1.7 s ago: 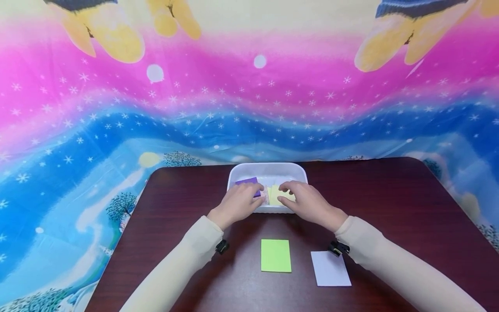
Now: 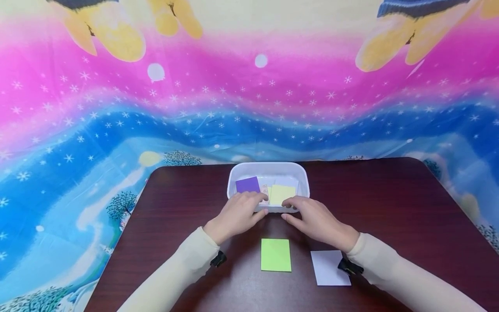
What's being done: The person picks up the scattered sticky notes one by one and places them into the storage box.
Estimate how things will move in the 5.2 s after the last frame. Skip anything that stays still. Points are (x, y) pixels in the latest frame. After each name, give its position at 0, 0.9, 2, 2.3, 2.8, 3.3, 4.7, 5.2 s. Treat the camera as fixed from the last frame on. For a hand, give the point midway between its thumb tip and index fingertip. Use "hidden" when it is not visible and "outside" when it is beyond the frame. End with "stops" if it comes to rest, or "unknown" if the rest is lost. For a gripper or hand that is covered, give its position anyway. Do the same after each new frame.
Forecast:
left hand: (270, 206) (273, 221) (279, 242) (278, 247) (276, 252) (276, 252) (278, 246) (276, 242)
right hand: (285, 213) (287, 224) (289, 235) (288, 237) (288, 237) (289, 237) (288, 233) (288, 232)

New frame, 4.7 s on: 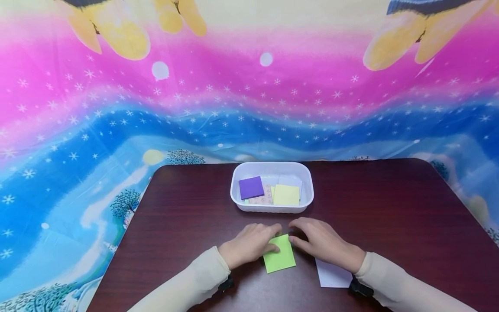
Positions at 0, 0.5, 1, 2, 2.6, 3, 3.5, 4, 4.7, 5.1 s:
lime green sticky note pad: (278, 254) (276, 248) (274, 244) (270, 232) (268, 225) (267, 221) (266, 215) (265, 208) (263, 200) (262, 195)
left hand: (282, 246) (279, 242) (277, 237) (272, 226) (270, 218) (270, 213) (269, 207) (267, 200) (264, 193) (263, 187)
right hand: (292, 234) (292, 233) (292, 229) (291, 223) (289, 219) (289, 217) (291, 214) (290, 210) (289, 203) (289, 200)

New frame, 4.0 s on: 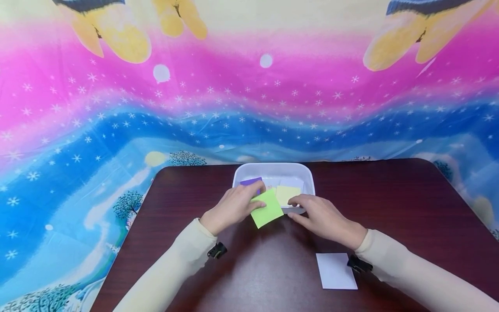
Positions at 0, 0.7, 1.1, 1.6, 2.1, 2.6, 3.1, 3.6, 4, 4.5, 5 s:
lime green sticky note pad: (266, 209) (264, 201) (263, 196) (262, 192) (260, 189) (260, 189) (260, 189) (260, 187) (259, 187) stops
left hand: (267, 201) (265, 194) (264, 188) (264, 184) (262, 181) (261, 181) (261, 182) (261, 179) (260, 180) (261, 183) (261, 186)
right hand: (291, 211) (290, 204) (290, 201) (289, 198) (289, 197) (287, 194) (285, 193) stops

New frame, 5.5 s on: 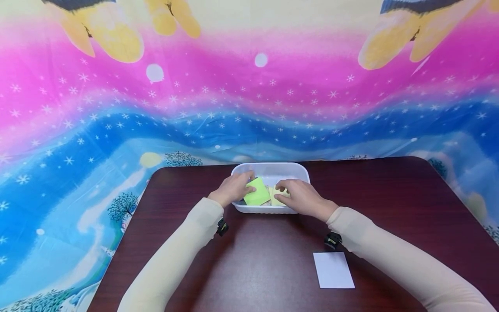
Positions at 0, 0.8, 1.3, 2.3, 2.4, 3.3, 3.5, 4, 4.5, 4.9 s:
left hand: (256, 188) (258, 184) (259, 183) (262, 188) (262, 188) (266, 198) (266, 200) (266, 206) (271, 211) (277, 220)
right hand: (277, 194) (277, 194) (278, 194) (281, 198) (281, 199) (284, 205) (285, 207) (291, 214) (296, 219) (301, 223)

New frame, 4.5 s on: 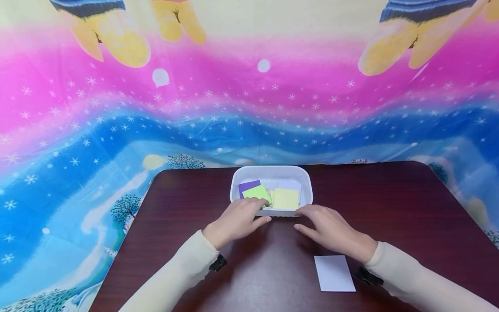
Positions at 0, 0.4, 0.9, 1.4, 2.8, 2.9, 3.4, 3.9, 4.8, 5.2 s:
pale lavender sticky note pad: (334, 273) (334, 273) (334, 273) (334, 273) (334, 273) (334, 273) (334, 273) (335, 273) (333, 263) (332, 259)
left hand: (272, 213) (278, 222) (283, 231) (287, 237) (294, 245) (294, 245) (295, 246) stops
right hand: (297, 221) (302, 225) (305, 232) (308, 236) (325, 263) (326, 264) (330, 268) (329, 267) (326, 257) (325, 249)

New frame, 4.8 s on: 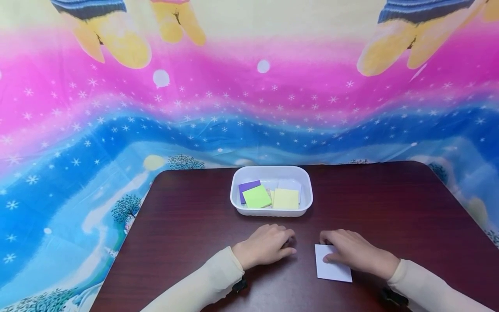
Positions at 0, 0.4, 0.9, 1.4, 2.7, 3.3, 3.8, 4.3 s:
pale lavender sticky note pad: (333, 263) (332, 259) (333, 250) (334, 244) (335, 231) (335, 226) (335, 224) (331, 221)
left hand: (297, 247) (298, 246) (300, 242) (302, 238) (306, 230) (306, 226) (305, 221) (304, 217)
right hand: (326, 257) (325, 248) (327, 241) (329, 235) (328, 224) (328, 218) (329, 215) (325, 212)

